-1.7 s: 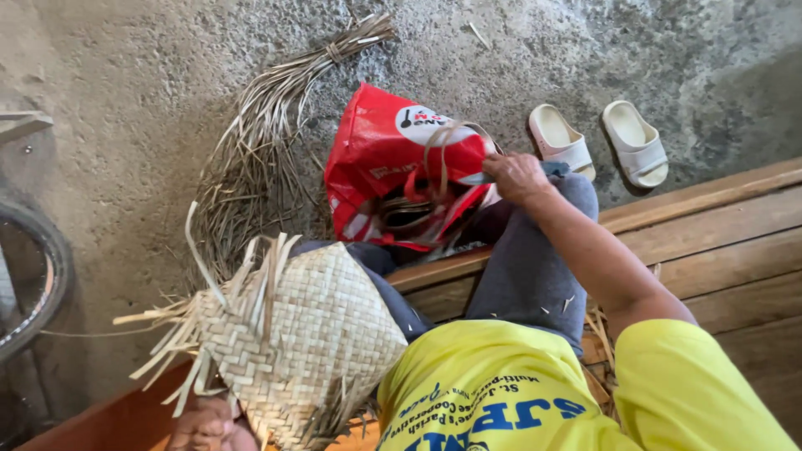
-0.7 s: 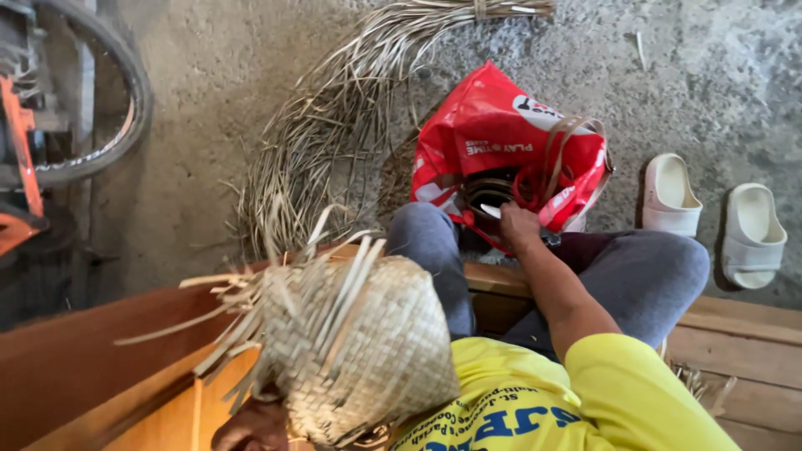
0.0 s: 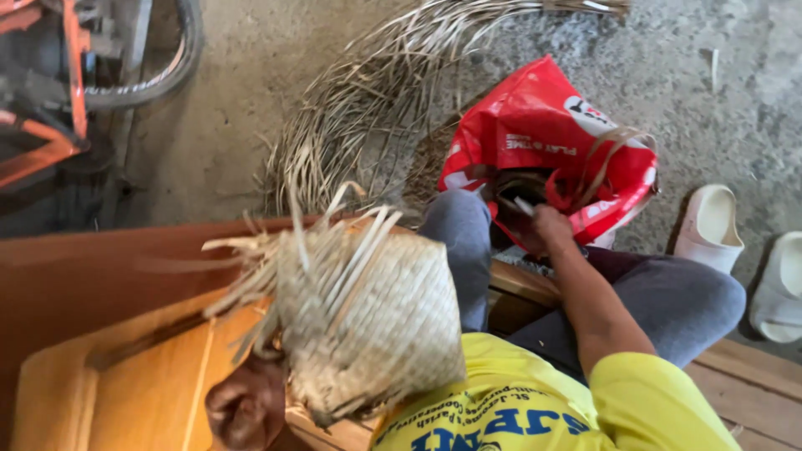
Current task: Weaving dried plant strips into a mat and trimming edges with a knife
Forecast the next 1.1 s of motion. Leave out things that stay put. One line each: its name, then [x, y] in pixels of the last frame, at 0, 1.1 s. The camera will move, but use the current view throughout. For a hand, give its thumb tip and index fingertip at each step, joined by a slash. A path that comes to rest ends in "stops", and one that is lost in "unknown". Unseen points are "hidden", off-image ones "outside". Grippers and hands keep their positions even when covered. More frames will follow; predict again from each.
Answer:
woven straw basket: [370, 313] [206, 269]
red tote bag: [549, 157] [541, 195]
left hand: [253, 406]/[264, 405] outside
right hand: [536, 223]/[536, 218] [432, 279]/[424, 272]

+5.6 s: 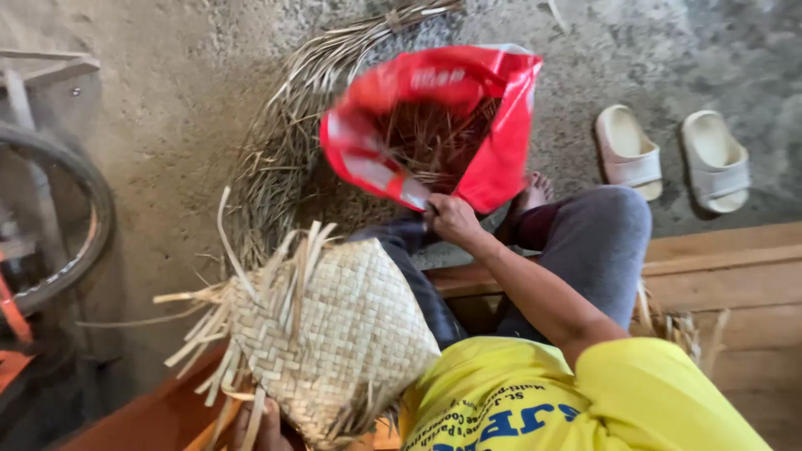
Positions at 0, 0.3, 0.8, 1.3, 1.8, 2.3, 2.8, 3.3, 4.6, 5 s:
woven straw basket: [328, 336] [333, 319] [371, 297] [459, 307] [444, 299] [457, 284] [446, 301] [440, 298] [452, 278] [460, 274]
red tote bag: [432, 128] [474, 168] [481, 155] [477, 132] stops
dark-handled knife: [429, 207] [462, 263] [527, 271] [640, 285] [547, 286] [463, 367] [476, 358] [473, 385] [485, 337] [489, 330]
left hand: [265, 395]/[270, 402] [303, 390]/[283, 378] [323, 348]/[322, 340] [399, 337]/[408, 324] [414, 330]/[427, 318] [450, 336]/[437, 314] [312, 362]/[310, 349] [439, 349]/[443, 328] [446, 310]/[445, 320] [449, 298]/[445, 303]
right hand: [429, 213]/[436, 212] [459, 267]/[452, 263] [459, 266]/[455, 255] [600, 272]/[596, 269] [526, 298]/[527, 289] [472, 374]/[431, 332] [482, 364]/[448, 354] [459, 402]/[441, 376] [478, 346]/[474, 325] [481, 335]/[477, 317]

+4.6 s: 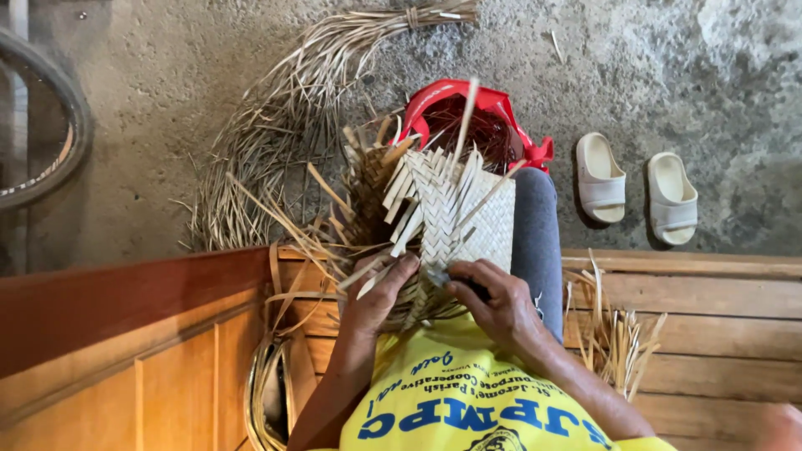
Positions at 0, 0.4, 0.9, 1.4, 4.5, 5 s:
woven straw basket: [432, 225] [440, 225] [444, 227] [445, 229] [441, 235] [449, 240]
dark-handled knife: [454, 281] [458, 279] [458, 275] [460, 275] outside hidden
left hand: [421, 256]/[417, 269] [425, 245]/[421, 253] [417, 279]/[407, 257] [416, 284]/[406, 265] [405, 272]/[409, 260] [415, 276]/[415, 284]
right hand: [446, 288]/[445, 269] [449, 282]/[449, 266] [452, 278]/[450, 265] [454, 276]/[450, 267] outside [728, 274]/[692, 268]

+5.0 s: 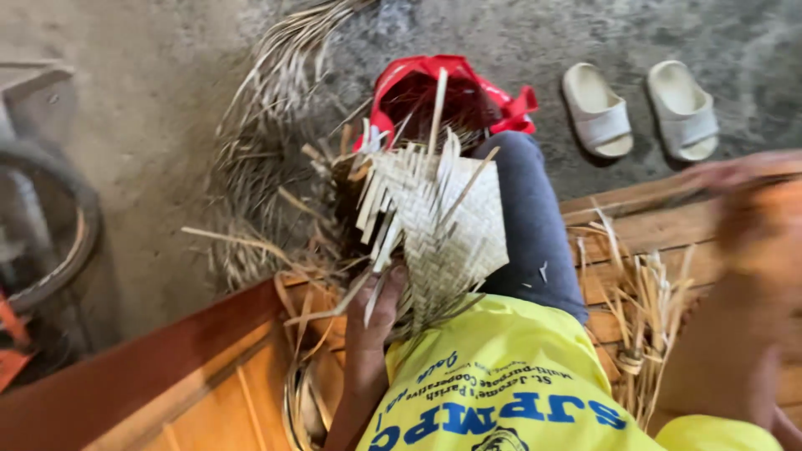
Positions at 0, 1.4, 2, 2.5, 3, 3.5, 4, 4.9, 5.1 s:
woven straw basket: [426, 228] [423, 222] [421, 224] [424, 223] [423, 223] [424, 223] [429, 220] [433, 214] [433, 211]
left hand: [398, 273]/[404, 280] [404, 289]/[399, 275] [405, 291]/[401, 276] [411, 282]/[391, 280] [417, 287]/[395, 283] [402, 276]/[390, 272] [398, 279]/[393, 277] [386, 269]/[387, 275] [388, 261]/[386, 261]
right hand: [743, 186]/[703, 187] [432, 279]/[438, 282] [433, 279]/[434, 277] [435, 280]/[430, 276] [433, 280]/[435, 271] [433, 277]/[439, 276] [433, 276]/[434, 272] stops

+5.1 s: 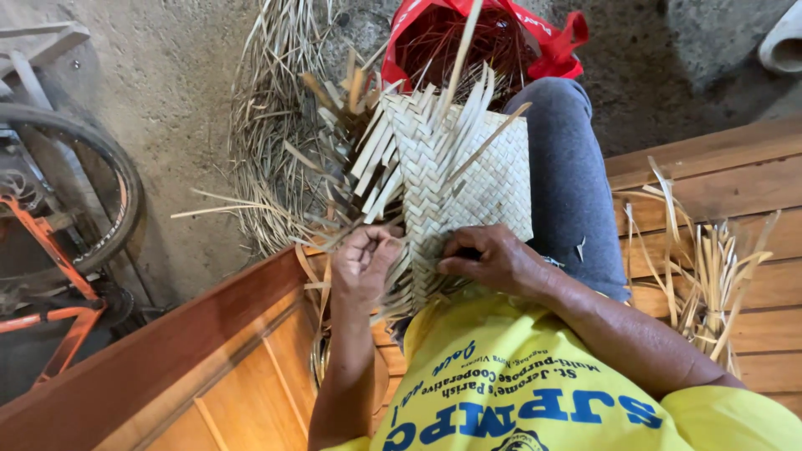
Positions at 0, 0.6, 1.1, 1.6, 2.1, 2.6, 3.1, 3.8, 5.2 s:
left hand: [396, 245]/[394, 244] [382, 234]/[381, 234] [389, 230]/[388, 230] [399, 227]/[399, 229] [391, 224]/[396, 228] [404, 228]/[404, 229] [398, 221]/[401, 226] [404, 216]/[399, 225] [403, 217]/[388, 228]

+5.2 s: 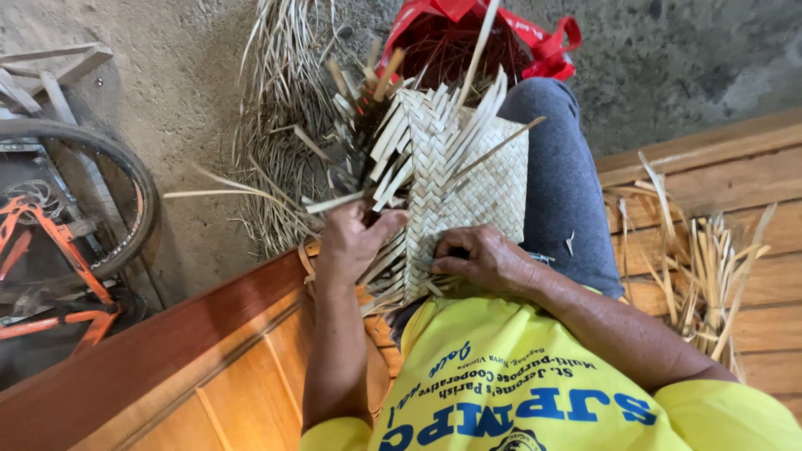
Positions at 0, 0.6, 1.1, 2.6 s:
woven straw basket: [441, 185] [440, 191] [431, 192] [405, 207]
dark-handled knife: [456, 256] [458, 256] [458, 255] [493, 217]
left hand: [396, 214]/[383, 225] [407, 215]/[395, 216] [407, 229]/[384, 192] [415, 229]/[390, 187]
right hand: [433, 268]/[438, 262] [436, 270]/[442, 262] [438, 268]/[441, 258] [435, 253]/[420, 242]

